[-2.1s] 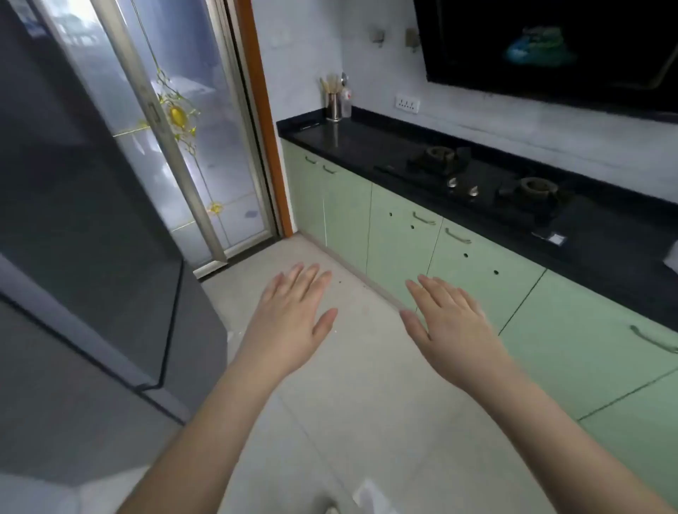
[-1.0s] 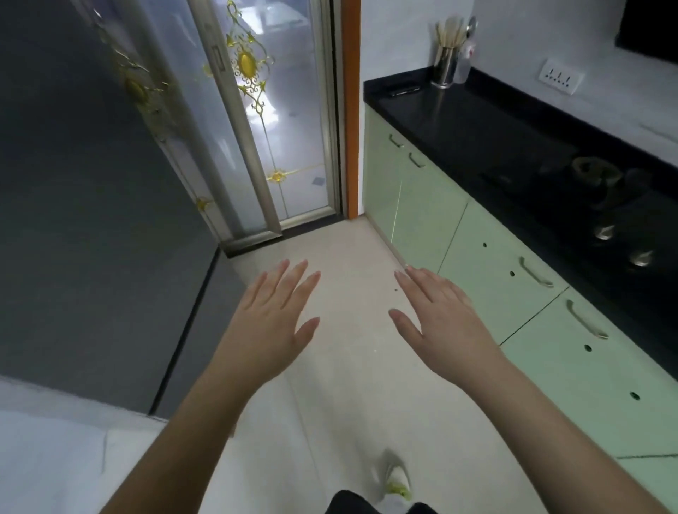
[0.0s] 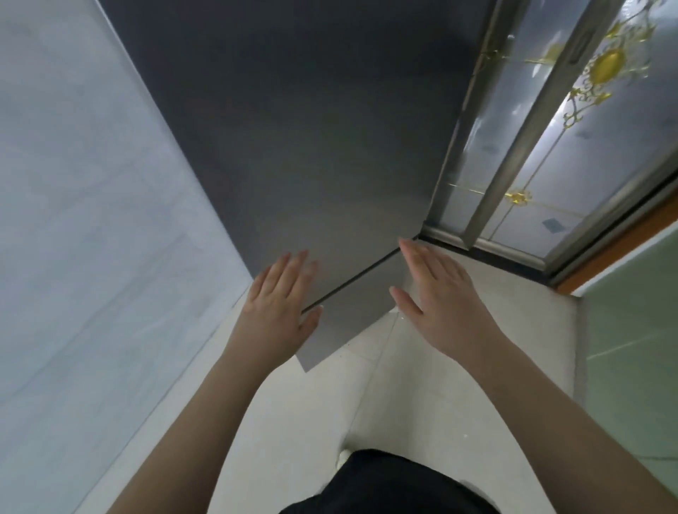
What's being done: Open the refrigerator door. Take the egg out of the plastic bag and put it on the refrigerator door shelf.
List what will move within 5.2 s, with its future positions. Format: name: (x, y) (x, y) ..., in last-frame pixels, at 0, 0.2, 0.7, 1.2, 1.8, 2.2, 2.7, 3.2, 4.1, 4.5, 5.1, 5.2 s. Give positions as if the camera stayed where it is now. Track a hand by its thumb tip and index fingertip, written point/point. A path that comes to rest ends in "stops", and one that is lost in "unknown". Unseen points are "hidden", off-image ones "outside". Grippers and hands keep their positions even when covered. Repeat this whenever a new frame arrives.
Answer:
grey upper refrigerator door: (307, 106) (307, 106) (307, 106) (307, 106) outside outside (335, 6) (415, 18) (492, 93) (567, 87) stops
left hand: (318, 307)/(311, 267) (294, 292)/(282, 255) (266, 246)/(229, 218) (226, 187)/(168, 172) (222, 150)/(191, 174) (221, 152)/(189, 168) (240, 180)/(212, 192) (326, 232)/(294, 248) (461, 270)/(452, 210) (498, 283)/(500, 217) (554, 277)/(549, 230) (577, 252)/(571, 203)
right hand: (394, 287)/(404, 240) (360, 274)/(362, 229) (319, 208)/(300, 166) (223, 114)/(167, 66) (166, 104)/(134, 85) (152, 97)/(138, 93) (183, 131)/(163, 122) (305, 164)/(269, 171) outside/(641, 297) (654, 278)/(621, 217) (613, 264)/(661, 198) (628, 256)/(673, 195)

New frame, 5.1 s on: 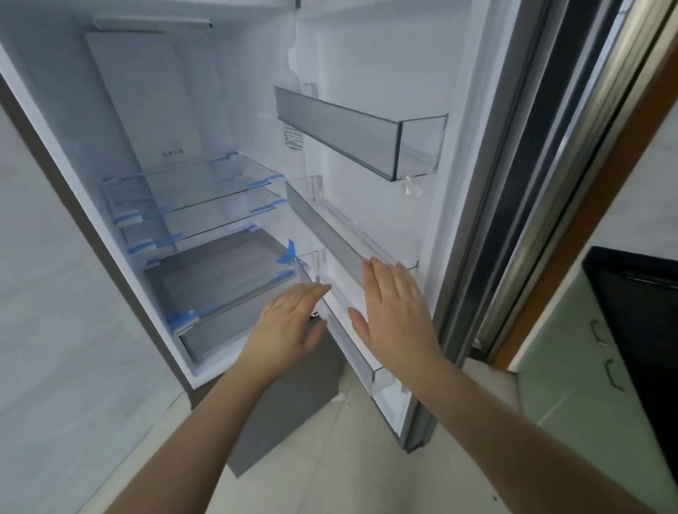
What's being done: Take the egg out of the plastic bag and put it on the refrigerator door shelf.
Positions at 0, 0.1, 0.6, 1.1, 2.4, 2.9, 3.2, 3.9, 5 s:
left hand: (323, 319)/(325, 289) (335, 301)/(336, 271) (374, 243)/(372, 212) (385, 240)/(391, 207) (481, 292)/(496, 269) outside unknown
right hand: (354, 308)/(373, 264) (367, 302)/(385, 262) (434, 267)/(447, 245) (416, 246)/(432, 219) (508, 340)/(547, 333) outside unknown

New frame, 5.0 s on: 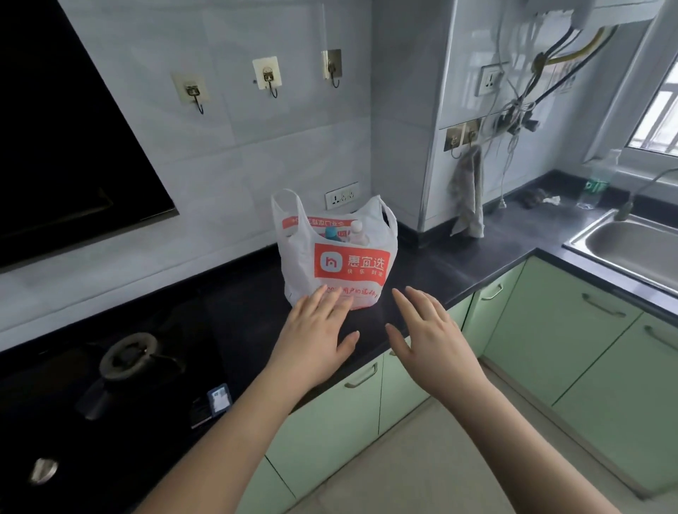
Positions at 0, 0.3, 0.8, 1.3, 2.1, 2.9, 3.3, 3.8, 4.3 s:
white plastic bag with red print: (337, 260) (337, 260) (337, 260) (341, 262) (341, 271) (338, 286) (341, 301) (342, 306) (341, 307)
left hand: (358, 325)/(352, 286) (333, 277)/(329, 247) (334, 244)/(334, 220) (338, 224)/(335, 226) (325, 239)/(311, 216) (313, 272)/(298, 251) (315, 285)/(308, 281) (312, 297)/(307, 291) (309, 315)/(313, 309)
right hand: (387, 324)/(396, 287) (349, 272)/(358, 243) (344, 244)/(349, 222) (353, 234)/(344, 216) (351, 239)/(354, 213) (358, 248)/(356, 230) (369, 268)/(363, 259) (373, 286)/(372, 279) (379, 298)/(372, 294)

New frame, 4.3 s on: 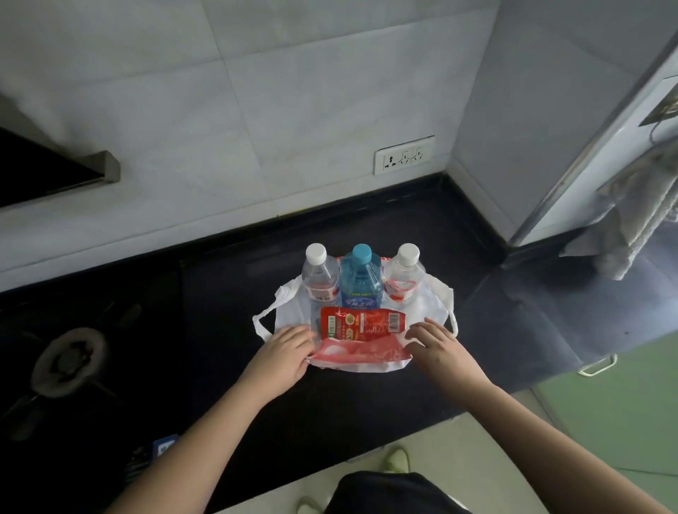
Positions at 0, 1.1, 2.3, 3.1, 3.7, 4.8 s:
white plastic bag with red print: (357, 344) (357, 351) (361, 344) (360, 334) (365, 331) (365, 331)
red food pouch: (362, 323) (362, 323) (364, 364) stops
left hand: (305, 362)/(313, 354) (332, 380)/(342, 344) (342, 361)/(346, 343) (345, 368)/(345, 346) (343, 348)/(350, 327) (333, 337)/(340, 318)
right hand: (415, 362)/(407, 354) (385, 380)/(380, 354) (394, 361)/(388, 357) (383, 379)/(379, 363) (384, 345)/(380, 315) (386, 349)/(373, 318)

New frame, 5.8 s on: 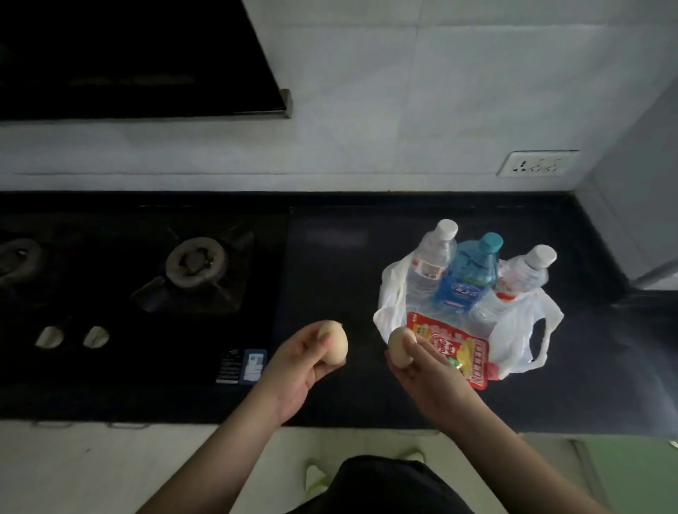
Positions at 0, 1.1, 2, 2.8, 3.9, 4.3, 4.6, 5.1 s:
light brown egg: (333, 342) outside hidden hidden hidden hidden hidden hidden
light brown egg: (402, 347) (200, 459) outside outside hidden hidden hidden hidden
left hand: (330, 336)/(338, 327) outside unknown
right hand: (403, 340)/(394, 331) (200, 442)/(185, 447) outside outside unknown

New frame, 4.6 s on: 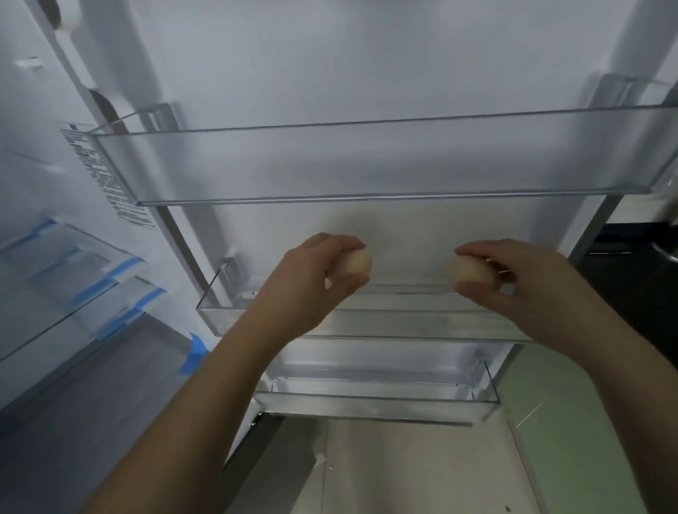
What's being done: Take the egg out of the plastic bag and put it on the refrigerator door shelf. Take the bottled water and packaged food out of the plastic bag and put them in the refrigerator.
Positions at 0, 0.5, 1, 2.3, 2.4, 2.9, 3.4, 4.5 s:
light brown egg: (352, 266) (346, 286) (344, 286) (343, 290) (343, 290) (343, 290) (343, 290) hidden
light brown egg: (476, 273) (406, 282) (385, 299) hidden hidden (386, 307) (386, 307) hidden
left hand: (366, 277)/(365, 248) (352, 301)/(359, 271) (355, 300)/(355, 269) (331, 294)/(321, 259) (325, 310)/(315, 264) (311, 465)/(315, 364) outside/(463, 504) unknown
right hand: (458, 289)/(454, 253) (399, 300)/(384, 267) (378, 311)/(364, 294) (360, 291)/(369, 258) (357, 302)/(369, 273) (357, 436)/(378, 379) outside unknown

